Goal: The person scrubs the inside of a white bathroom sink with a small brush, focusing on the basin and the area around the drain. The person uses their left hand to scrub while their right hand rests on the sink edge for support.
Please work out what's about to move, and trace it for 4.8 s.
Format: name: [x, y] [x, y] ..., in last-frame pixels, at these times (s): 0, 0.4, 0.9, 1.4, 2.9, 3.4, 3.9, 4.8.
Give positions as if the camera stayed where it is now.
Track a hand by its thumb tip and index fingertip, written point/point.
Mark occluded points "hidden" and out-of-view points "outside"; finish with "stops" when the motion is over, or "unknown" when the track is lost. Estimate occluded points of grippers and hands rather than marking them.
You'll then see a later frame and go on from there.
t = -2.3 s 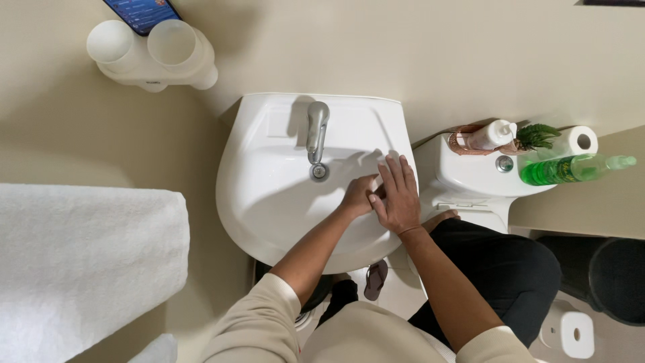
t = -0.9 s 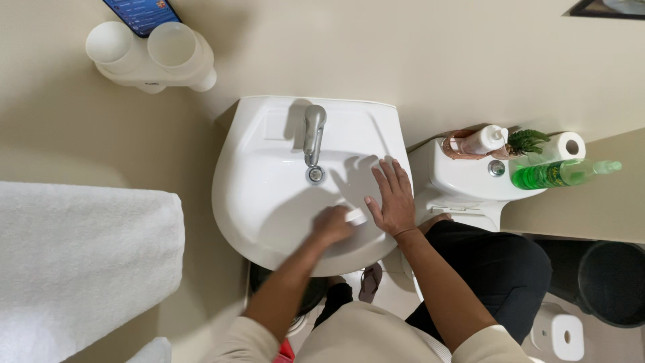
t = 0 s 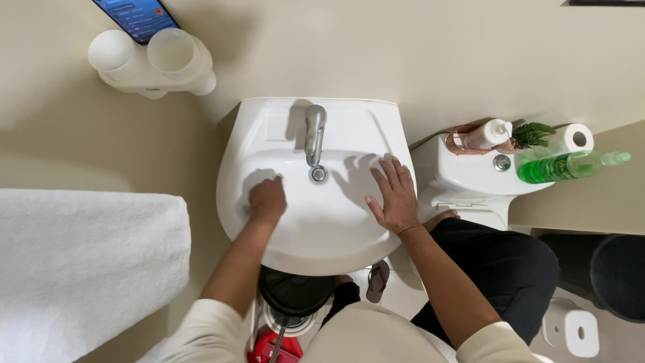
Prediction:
small white scrub brush: [266, 189] [327, 211] [366, 217] [313, 209] hidden [307, 201] [312, 202] hidden
left hand: [279, 195]/[276, 185] [333, 209]/[332, 199] [376, 205]/[371, 204] [322, 207]/[318, 204] [329, 202]/[321, 180] [326, 197]/[319, 175] [324, 200]/[320, 174] [325, 203]/[318, 183]

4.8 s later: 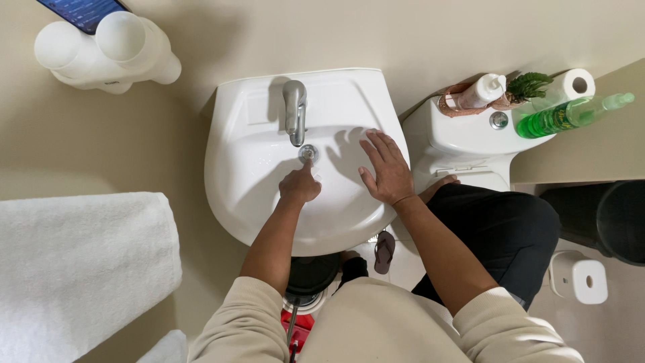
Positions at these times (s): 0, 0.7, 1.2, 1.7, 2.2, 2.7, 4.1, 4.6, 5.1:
small white scrub brush: hidden [280, 169] [252, 154] [253, 150] [255, 150] [255, 151] [265, 151] stops
left hand: [317, 182]/[308, 163] [281, 175]/[272, 166] [266, 157]/[267, 162] [264, 153]/[266, 157] [268, 154]/[269, 157] [266, 155]/[269, 158] [272, 149]/[280, 153] [271, 149]/[277, 151] [272, 150]/[275, 151]

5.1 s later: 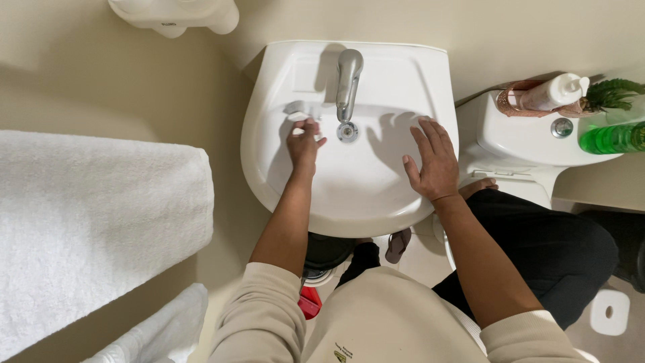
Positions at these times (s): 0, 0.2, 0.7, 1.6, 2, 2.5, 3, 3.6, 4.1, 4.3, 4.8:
small white scrub brush: [301, 120] [291, 120] [334, 123] [345, 130] [392, 122] [377, 128] [281, 154] [286, 129] [364, 136] [288, 128] [384, 170]
left hand: [310, 120]/[313, 122] [295, 119]/[302, 122] [343, 118]/[341, 122] [354, 121]/[354, 124] [399, 130]/[397, 130] [381, 136]/[381, 130] [305, 156]/[304, 161] [308, 134]/[309, 140] [374, 149]/[378, 149] [307, 133]/[308, 142] [391, 172]/[392, 158]

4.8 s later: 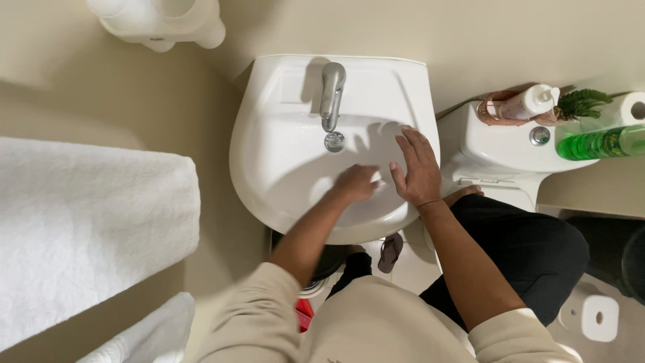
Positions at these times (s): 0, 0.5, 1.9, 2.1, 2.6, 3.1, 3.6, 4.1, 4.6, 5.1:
small white scrub brush: [371, 178] [385, 176] [363, 175] [361, 179] [383, 180] [348, 197] [288, 162] [332, 150] [383, 147] [335, 159]
left hand: [377, 180]/[379, 167] [397, 178]/[397, 165] [369, 177]/[365, 167] [366, 182]/[362, 171] [388, 167]/[388, 154] [362, 200]/[358, 188] [301, 167]/[301, 159] [339, 152]/[340, 141] [389, 153]/[387, 144] [345, 159]/[335, 159]

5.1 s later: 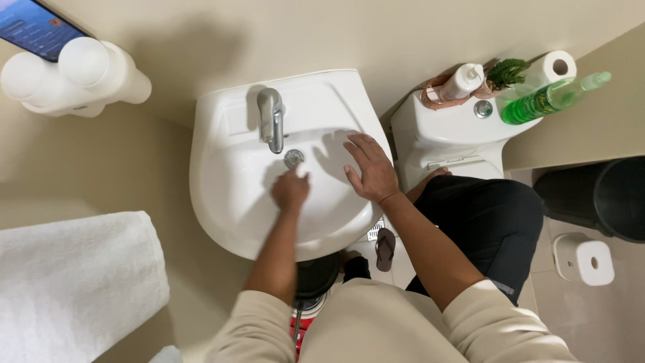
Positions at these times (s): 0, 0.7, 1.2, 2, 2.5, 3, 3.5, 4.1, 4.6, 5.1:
small white scrub brush: [298, 175] [344, 186] [336, 183] [323, 178] [248, 187] [298, 189] [348, 192] [350, 192] hidden hidden
left hand: [308, 174]/[299, 176] [354, 181]/[346, 178] [270, 187]/[268, 187] [329, 180]/[322, 174] [257, 194]/[250, 177] [284, 196]/[283, 189] [353, 183]/[343, 169] [355, 187]/[347, 175] [294, 200]/[289, 195] [259, 192]/[255, 192]

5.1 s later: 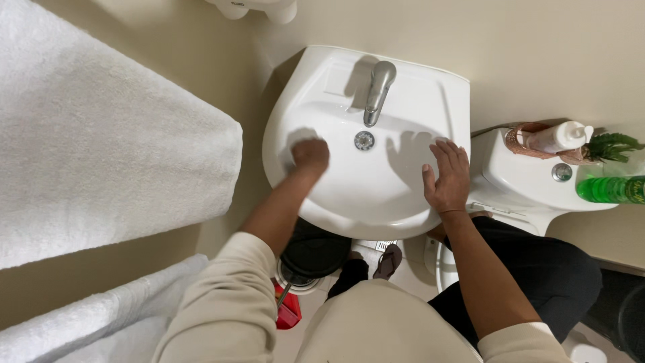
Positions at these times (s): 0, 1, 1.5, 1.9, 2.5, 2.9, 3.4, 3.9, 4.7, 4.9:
small white scrub brush: hidden hidden [315, 136] [396, 180] [412, 181] [313, 131] [383, 164] [383, 146] [399, 149] [406, 156]
left hand: [320, 157]/[315, 156] [371, 170]/[366, 164] [321, 149]/[319, 145] [404, 184]/[403, 174] [414, 187]/[412, 175] [324, 135]/[322, 131] [382, 172]/[383, 163] [386, 153]/[381, 145] [406, 157]/[400, 147] [400, 165]/[405, 155]

